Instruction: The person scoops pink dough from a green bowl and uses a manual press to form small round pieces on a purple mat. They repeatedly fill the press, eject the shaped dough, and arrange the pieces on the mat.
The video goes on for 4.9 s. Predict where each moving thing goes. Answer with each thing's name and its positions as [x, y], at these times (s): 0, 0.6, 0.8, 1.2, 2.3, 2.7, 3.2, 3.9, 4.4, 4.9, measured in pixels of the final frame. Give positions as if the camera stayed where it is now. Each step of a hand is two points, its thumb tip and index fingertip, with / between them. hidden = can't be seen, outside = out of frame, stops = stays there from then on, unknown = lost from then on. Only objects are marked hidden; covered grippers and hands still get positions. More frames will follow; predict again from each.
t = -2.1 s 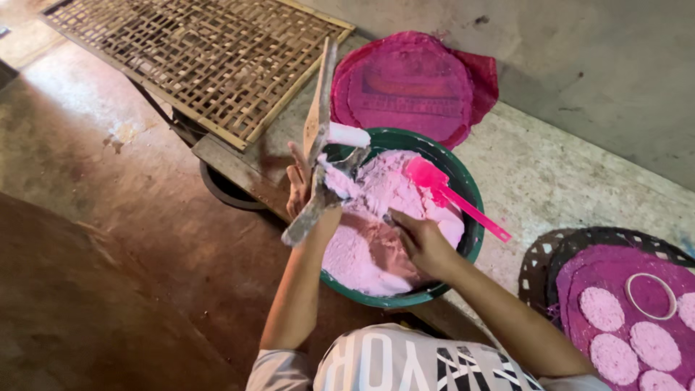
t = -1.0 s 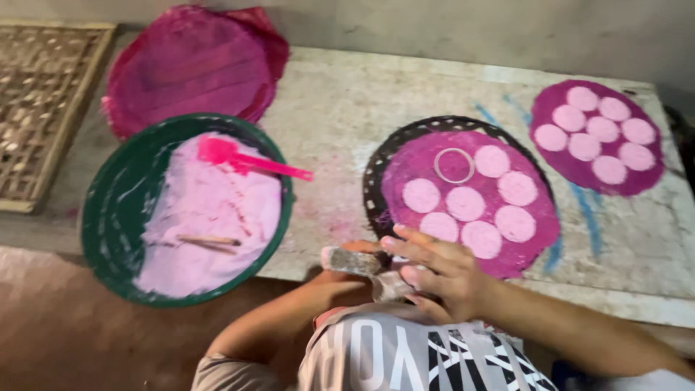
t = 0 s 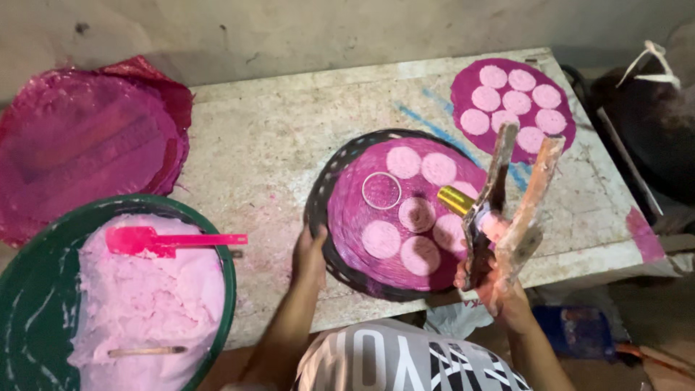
wooden press base with brass barrel: [481, 217] [460, 222] [461, 224] [395, 250] [381, 198] [375, 207] [382, 193] [477, 197] [510, 220] [490, 213]
wooden press handle with white plunger: [519, 234] [494, 241] [496, 245] [425, 233] [394, 181] [389, 187] [396, 175] [507, 201] [538, 226] [515, 223]
white ring mold: [381, 190] [378, 208] [379, 207] [377, 204] [369, 194] [369, 194] [369, 194] [377, 195] [360, 229] [343, 225]
purple mat with pink dough rounds: [410, 215] [408, 206] [406, 194] stops
left hand: [323, 226]/[319, 212] [374, 238]/[346, 188] [378, 227]/[356, 180] [321, 145]/[373, 132] [313, 129]/[322, 132] [306, 133]/[319, 137] [313, 125]/[324, 130] [387, 214]/[361, 168] [370, 249]/[349, 198] [355, 242]/[322, 198]
right hand: [503, 280]/[473, 253] [477, 277]/[454, 252] [475, 280]/[450, 252] [446, 232]/[419, 260] [406, 173]/[426, 203] [400, 176]/[417, 215] [403, 168]/[424, 201] [505, 226]/[461, 226] [538, 253]/[493, 238] [516, 246]/[478, 232]

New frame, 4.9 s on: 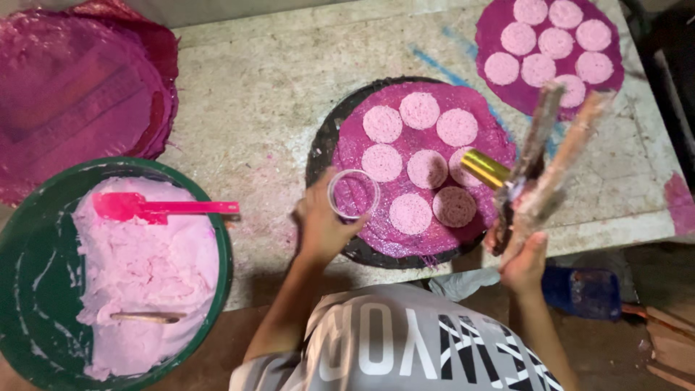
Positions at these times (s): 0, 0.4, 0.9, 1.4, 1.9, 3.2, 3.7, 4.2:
wooden press base with brass barrel: [516, 185] [294, 124] [235, 142] [235, 144] [235, 144] [235, 144] [235, 144] [267, 121]
wooden press handle with white plunger: [543, 199] [273, 133] [226, 157] [224, 158] [224, 158] [224, 158] [224, 158] [241, 124]
white ring mold: [354, 194] [287, 252] [301, 242] [280, 248] [280, 248] [280, 248] [276, 250] [339, 235]
purple mat with pink dough rounds: [424, 169] [424, 169] [424, 169] [428, 173] [451, 183] [677, 127] [580, 150] [580, 150]
left hand: [366, 218]/[331, 169] [299, 265]/[255, 239] [309, 248]/[301, 229] [352, 179]/[344, 159] [355, 161]/[353, 139] [477, 115]/[484, 88] [272, 258]/[249, 249] [315, 252]/[308, 247]
right hand: [547, 236]/[503, 213] [298, 180]/[316, 154] [258, 175]/[259, 134] [497, 152]/[507, 146] [527, 147]/[528, 143] [618, 177]/[619, 163] [351, 199]/[347, 178] [266, 165]/[271, 139]

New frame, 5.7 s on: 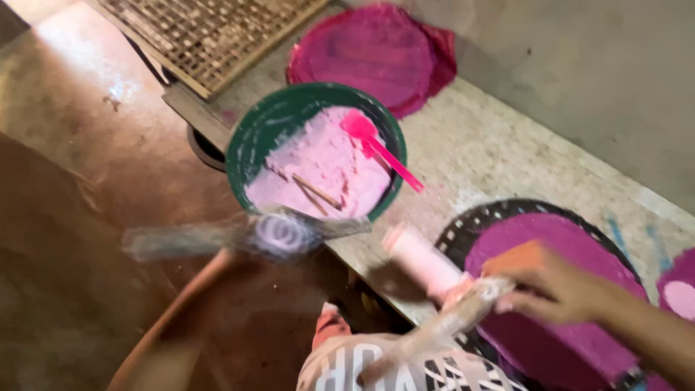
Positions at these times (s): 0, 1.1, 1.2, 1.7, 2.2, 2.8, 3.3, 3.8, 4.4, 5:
wooden press base with brass barrel: [271, 234] [253, 184] [254, 180] [258, 169] [260, 168] [276, 163] [288, 178] [283, 180] [279, 179] [274, 171]
wooden press handle with white plunger: [456, 304] [257, 133] [258, 130] [257, 118] [257, 119] [300, 101] [329, 143] [320, 137] [313, 133] [311, 116]
wooden scooping stick: [315, 191] [315, 191] [315, 191] [297, 154] [302, 145] [354, 141] [366, 143] [368, 149] [348, 137] [335, 129]
left hand: [372, 280]/[375, 257] [238, 137]/[220, 118] [238, 136]/[219, 116] [235, 129]/[220, 113] [235, 129]/[221, 114] [254, 114]/[240, 88] [275, 152]/[274, 124] [267, 150]/[265, 112] [261, 139]/[254, 99] [257, 124]/[248, 88]
right hand: [486, 310]/[483, 293] [291, 167]/[293, 133] [288, 164]/[290, 131] [298, 142]/[299, 144] [304, 144]/[295, 144] [342, 141]/[336, 143] [289, 149]/[282, 136] [293, 146]/[291, 137] [269, 129]/[265, 118] [273, 126]/[268, 117]

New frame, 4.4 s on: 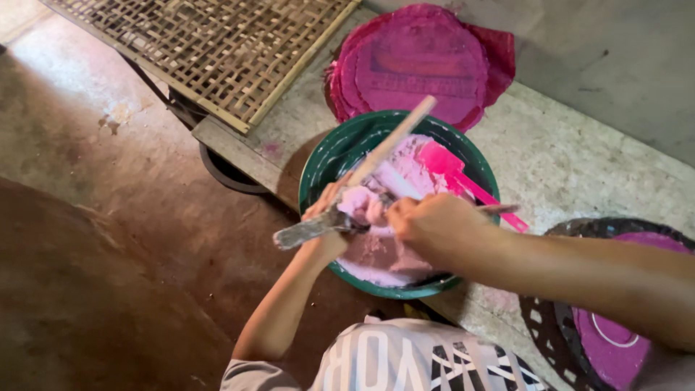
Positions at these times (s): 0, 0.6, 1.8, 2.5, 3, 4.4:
wooden press base with brass barrel: [339, 218] [335, 211] [295, 149] [535, 313] outside [656, 327]
wooden press handle with white plunger: [371, 165] [370, 148] [295, 100] [692, 282] outside [693, 313]
wooden scooping stick: [478, 210] [445, 191] [391, 214] [385, 198] stops
left hand: [359, 211]/[349, 169] [351, 194]/[343, 158] [313, 154]/[303, 136] [551, 347]/[565, 314] outside [590, 224]/[608, 227]
right hand: [404, 225]/[393, 210] [393, 210]/[383, 198] [400, 228]/[383, 205] outside/[658, 210] outside outside

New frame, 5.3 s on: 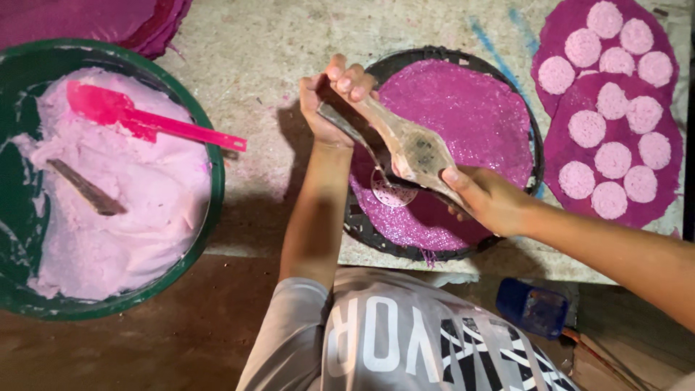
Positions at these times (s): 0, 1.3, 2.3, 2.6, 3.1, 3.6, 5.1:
wooden press base with brass barrel: [389, 168] [498, 188] [437, 160] [394, 129] [408, 116] [402, 129] [559, 166]
wooden press handle with white plunger: [421, 154] [563, 210] [473, 141] [421, 104] [433, 97] [426, 108] [590, 171]
white ring mold: [394, 186] [403, 190] [403, 134] [403, 134] [403, 134] [403, 134] [397, 121]
left hand: [315, 79]/[330, 83] [398, 221]/[402, 145] [355, 47]/[411, 44] [298, 35]/[328, 47] [332, 33]/[348, 47] [327, 37]/[344, 52] [421, 150]/[408, 98]
right hand: [447, 172]/[450, 206] [583, 258]/[494, 206] [504, 159]/[475, 191] [454, 112]/[458, 156] [462, 104]/[473, 134] [456, 113]/[461, 152] [595, 213]/[536, 201]

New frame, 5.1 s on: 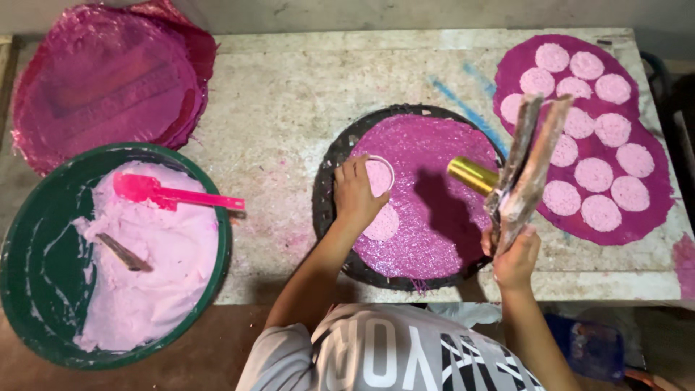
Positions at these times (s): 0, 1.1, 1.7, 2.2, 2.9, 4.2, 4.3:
wooden press base with brass barrel: [500, 190] [421, 359] [135, 371] outside outside outside outside
wooden press handle with white plunger: [527, 190] [479, 385] [227, 312] outside outside outside outside
wooden scooping stick: [123, 252] [123, 252] [123, 252] [75, 234] [72, 238] [66, 253] [57, 257]
white ring mold: [375, 176] [384, 145] [384, 145] [384, 145] [384, 145] [384, 145] hidden
left hand: [387, 195]/[365, 155] [411, 365]/[431, 352] [133, 390]/[185, 358] outside outside outside outside
right hand: [538, 226]/[493, 225] outside/[520, 361] [258, 256]/[249, 260] [69, 285]/[58, 248] [36, 255]/[40, 261] [8, 284]/outside outside

